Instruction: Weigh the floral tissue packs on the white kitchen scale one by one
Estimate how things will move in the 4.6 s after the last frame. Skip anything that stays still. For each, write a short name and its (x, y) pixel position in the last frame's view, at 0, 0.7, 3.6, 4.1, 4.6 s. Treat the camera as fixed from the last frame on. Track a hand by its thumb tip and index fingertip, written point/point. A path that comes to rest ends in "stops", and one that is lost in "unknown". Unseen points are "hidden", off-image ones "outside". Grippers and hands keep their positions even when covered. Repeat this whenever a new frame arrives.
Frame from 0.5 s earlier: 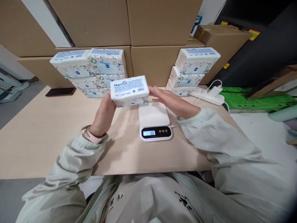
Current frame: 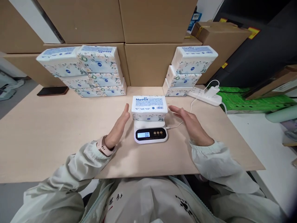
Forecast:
floral tissue pack: (99, 59) (99, 59) (99, 59) (102, 61) (107, 59)
left hand: (128, 113)/(131, 103) (106, 117)/(112, 111) (70, 36)/(75, 45) (89, 38)/(88, 49) (91, 35)/(85, 38)
right hand: (180, 109)/(169, 107) (193, 111)/(179, 115) (126, 51)/(126, 63) unknown

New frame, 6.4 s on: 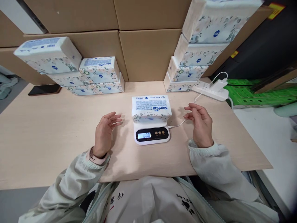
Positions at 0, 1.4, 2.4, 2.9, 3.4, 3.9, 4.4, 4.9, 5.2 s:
floral tissue pack: (151, 108) (165, 100) (189, 94) stops
floral tissue pack: (99, 70) (99, 70) (99, 70) (99, 72) (105, 75) (150, 107) stops
left hand: (109, 117)/(115, 114) (148, 101)/(156, 106) (76, 81)/(82, 77) (84, 74)/(87, 75) (83, 83)/(100, 81) (126, 121)/(127, 109) (116, 119)/(117, 114) stops
right hand: (193, 107)/(189, 105) (187, 106)/(179, 96) (159, 78)/(155, 75) unknown

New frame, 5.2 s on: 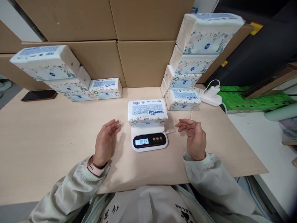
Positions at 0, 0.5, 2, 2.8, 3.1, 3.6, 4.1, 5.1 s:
floral tissue pack: (148, 113) (148, 113) (148, 113) (148, 113) (148, 113) (176, 96) (193, 89) (193, 89)
left hand: (112, 125)/(115, 121) (112, 125)/(115, 121) (113, 126)/(115, 125) (104, 125)/(108, 123) (104, 123)/(108, 124) (163, 98)/(175, 94) (149, 82)/(147, 78) unknown
right hand: (199, 121)/(179, 121) (202, 121)/(181, 123) (203, 120)/(185, 128) (197, 119)/(184, 127) (189, 117)/(180, 123) (197, 105)/(196, 87) (235, 88)/(234, 79) (137, 83)/(136, 91)

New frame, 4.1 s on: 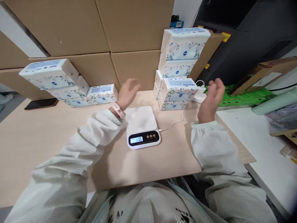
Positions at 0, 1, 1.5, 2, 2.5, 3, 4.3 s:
floral tissue pack: (102, 94) (102, 94) (118, 95) (141, 113) stops
right hand: (212, 87)/(212, 80) (128, 87)/(129, 95) (131, 87)/(124, 96) (163, 112)/(157, 109) (183, 117)/(182, 109) (183, 117)/(181, 109) (179, 118)/(176, 112)

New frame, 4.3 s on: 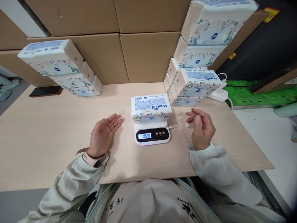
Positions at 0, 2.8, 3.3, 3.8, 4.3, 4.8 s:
floral tissue pack: (51, 58) (59, 59) (131, 84) (150, 109) (246, 30) (246, 30)
left hand: (106, 117)/(116, 115) (46, 54)/(49, 57) (96, 86)/(121, 77) (132, 113)/(139, 104) (103, 116)/(109, 110) (105, 117)/(111, 112)
right hand: (197, 116)/(192, 109) (77, 30)/(72, 57) (173, 82)/(147, 76) (180, 116)/(168, 107) (219, 114)/(204, 107) (217, 115)/(201, 110)

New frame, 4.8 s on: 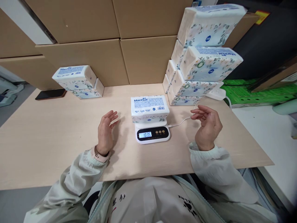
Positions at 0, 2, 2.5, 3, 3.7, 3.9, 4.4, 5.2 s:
floral tissue pack: (75, 77) (75, 77) (86, 77) (101, 78) (149, 108) stops
right hand: (213, 112)/(198, 108) outside (229, 67)/(218, 53) (114, 55)/(100, 69) (177, 110)/(166, 104) (211, 116)/(209, 105) (225, 124)/(231, 109) (216, 128)/(219, 114)

